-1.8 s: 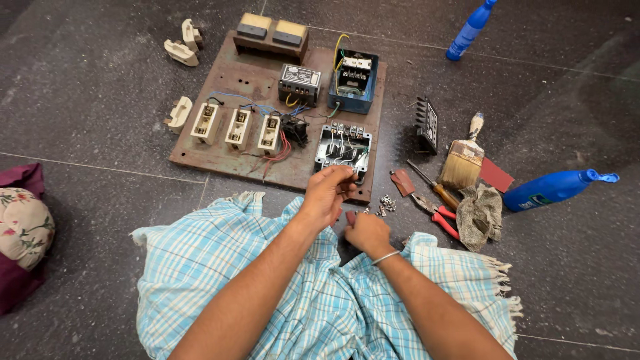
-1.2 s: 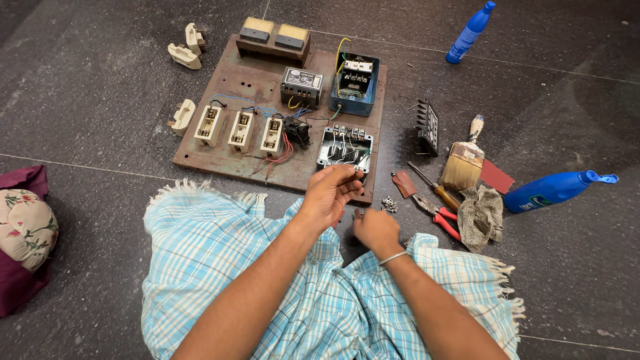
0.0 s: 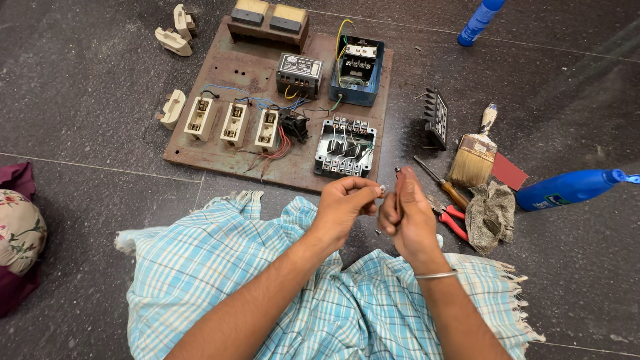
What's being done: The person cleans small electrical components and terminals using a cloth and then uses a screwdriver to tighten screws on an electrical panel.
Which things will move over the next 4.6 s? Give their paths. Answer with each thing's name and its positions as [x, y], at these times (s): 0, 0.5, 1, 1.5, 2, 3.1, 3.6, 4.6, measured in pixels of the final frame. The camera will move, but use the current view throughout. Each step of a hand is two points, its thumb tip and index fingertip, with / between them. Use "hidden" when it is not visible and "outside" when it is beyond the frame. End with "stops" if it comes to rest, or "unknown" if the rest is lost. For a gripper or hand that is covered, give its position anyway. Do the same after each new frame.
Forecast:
small metal contact terminal: [382, 190] [383, 196] [385, 202] [390, 211] [387, 202] [387, 206] [387, 207] hidden
left hand: [375, 190]/[377, 189] [377, 195]/[379, 194] [383, 199]/[384, 202] [386, 198]/[388, 202] [384, 196]/[385, 196] [383, 200]/[384, 200] [383, 203]/[384, 201] [379, 208]/[381, 206]
right hand: [415, 181]/[392, 191] [392, 189]/[385, 193] [394, 191]/[387, 197] [403, 184]/[401, 188] [402, 190]/[400, 194] stops

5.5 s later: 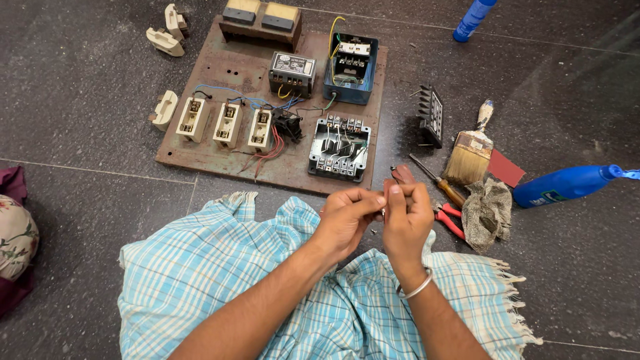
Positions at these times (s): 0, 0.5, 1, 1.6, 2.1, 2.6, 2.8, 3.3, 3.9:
folded red sandpaper piece: [388, 190] [384, 193] [383, 192] [383, 185] [383, 188] [374, 192] [382, 186] [378, 195] [383, 196]
right hand: [393, 187]/[392, 196] [394, 181]/[392, 191] [388, 186]/[389, 194] [387, 187]/[386, 196] [388, 191]/[387, 200] [383, 194]/[382, 202] [383, 191]/[384, 193] [383, 197]/[383, 207] [389, 189]/[390, 200]

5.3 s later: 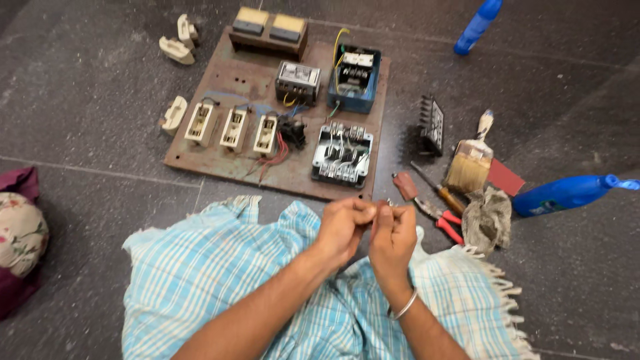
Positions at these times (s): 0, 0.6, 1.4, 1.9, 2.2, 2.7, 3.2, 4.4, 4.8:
folded red sandpaper piece: [379, 211] [412, 206] [393, 207] [391, 200] [388, 206] [413, 207] [405, 219] [387, 203] [384, 202]
left hand: [371, 208]/[375, 207] [377, 207]/[379, 209] [380, 208]/[384, 208] [383, 217]/[385, 215] [383, 218]/[385, 219] [380, 211]/[385, 213] [383, 208]/[391, 209] [376, 208]/[381, 206] [377, 211]/[382, 209]
right hand: [390, 202]/[390, 212] [423, 186]/[409, 197] [400, 202]/[400, 208] [396, 202]/[396, 204] [394, 206]/[395, 208] [421, 191]/[413, 197] [418, 205]/[418, 194] [392, 195]/[392, 199] [388, 201]/[390, 205]

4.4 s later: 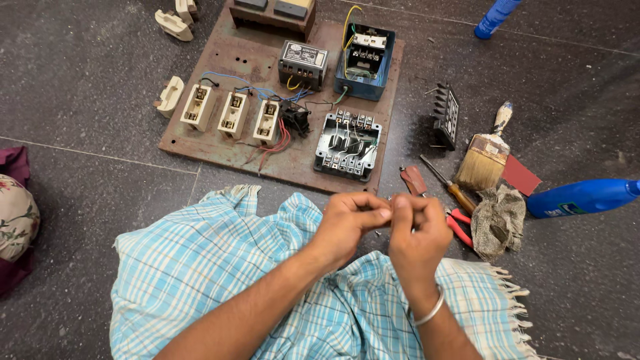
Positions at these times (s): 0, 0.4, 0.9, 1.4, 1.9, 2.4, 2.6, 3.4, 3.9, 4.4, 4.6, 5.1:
folded red sandpaper piece: [395, 204] [391, 202] [393, 201] [398, 191] [416, 215] [415, 241] [411, 241] [411, 223] [406, 221] [402, 221] stops
left hand: [382, 208]/[388, 206] [384, 210]/[389, 209] [383, 213]/[388, 209] [381, 209]/[387, 207] [386, 208]/[391, 205] [384, 210]/[395, 205] [391, 210]/[397, 199] [391, 209]/[393, 209] [391, 213]/[395, 210] [389, 211]/[399, 215] [389, 210]/[398, 212] [388, 211]/[392, 209]
right hand: [400, 196]/[400, 199] [396, 201]/[398, 205] [394, 201]/[396, 209] [414, 179]/[414, 189] [405, 215]/[406, 207] [411, 209]/[402, 219] [409, 207]/[403, 215] [418, 206]/[407, 184] [414, 204]/[411, 179] [412, 205]/[407, 181] [409, 205]/[407, 182] [411, 210]/[412, 179]

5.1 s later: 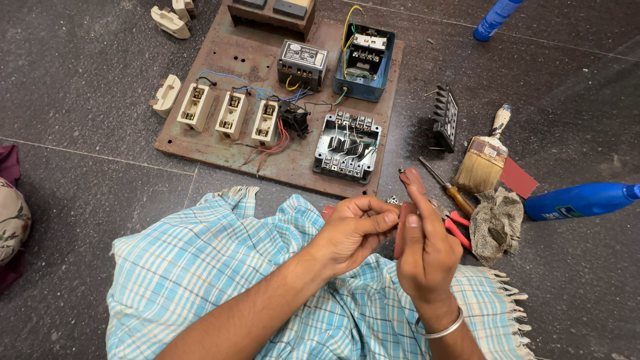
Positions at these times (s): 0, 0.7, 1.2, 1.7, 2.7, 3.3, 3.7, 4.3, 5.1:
folded red sandpaper piece: [402, 229] [397, 236] [402, 245] [394, 239] [397, 235] [392, 235] [393, 235] [391, 234] [383, 228]
left hand: [390, 215]/[394, 213] [384, 209]/[387, 206] [385, 211]/[386, 207] [386, 210]/[388, 207] [384, 208]/[387, 204] [384, 206]/[386, 203] [386, 210]/[390, 207] [384, 208]/[389, 206] [377, 205]/[379, 205]
right hand: [414, 215]/[415, 183] [400, 218]/[402, 208] [404, 217]/[402, 216] [400, 216]/[404, 213] [401, 211]/[401, 207] [399, 209]/[400, 206] [400, 205]/[403, 202] [400, 204]/[404, 203] [393, 205]/[396, 204]

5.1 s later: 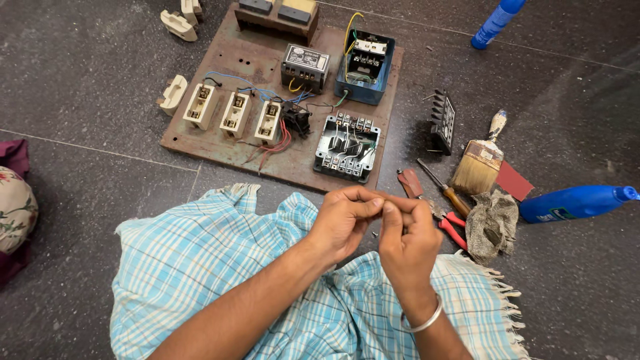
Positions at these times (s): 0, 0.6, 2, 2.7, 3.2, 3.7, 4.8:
folded red sandpaper piece: [382, 224] [387, 211] [401, 241] [400, 241] [398, 232] [400, 214] [395, 209]
left hand: [377, 203]/[378, 203] [377, 205]/[380, 206] [388, 209]/[390, 208] [387, 208]/[394, 208] [381, 204]/[384, 208] [388, 212]/[391, 212] [385, 220]/[388, 220]
right hand: [392, 202]/[395, 201] [395, 195]/[397, 195] [409, 214]/[415, 217] [407, 217]/[411, 217] [399, 209]/[401, 207] [403, 203]/[411, 204] [401, 202]/[409, 203]

